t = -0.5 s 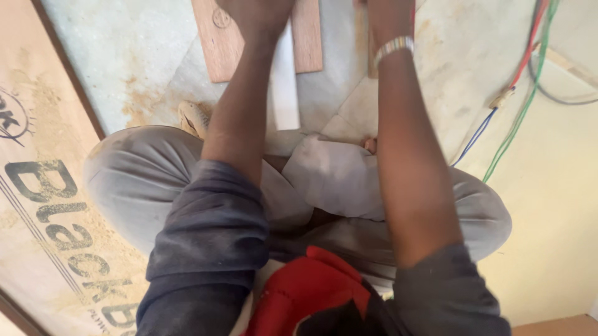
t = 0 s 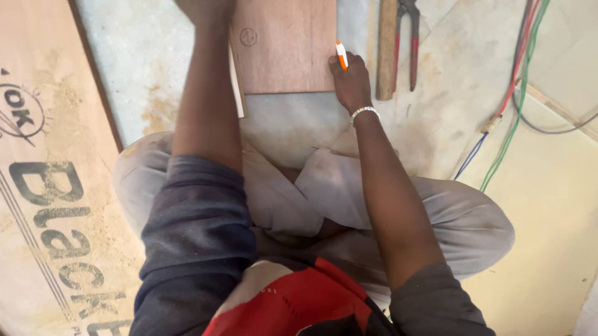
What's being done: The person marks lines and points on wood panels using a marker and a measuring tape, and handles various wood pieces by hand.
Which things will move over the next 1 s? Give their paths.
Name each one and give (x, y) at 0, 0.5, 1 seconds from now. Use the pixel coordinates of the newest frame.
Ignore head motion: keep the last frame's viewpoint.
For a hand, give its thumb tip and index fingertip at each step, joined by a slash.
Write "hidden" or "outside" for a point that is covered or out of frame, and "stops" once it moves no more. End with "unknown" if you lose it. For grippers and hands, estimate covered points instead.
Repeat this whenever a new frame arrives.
small rectangular plywood panel: (285, 43) (264, 39) (277, 20)
orange and white marker: (343, 59) (337, 52) (337, 35)
right hand: (334, 55)/(335, 62) (321, 54)/(312, 52) (305, 41)/(308, 45)

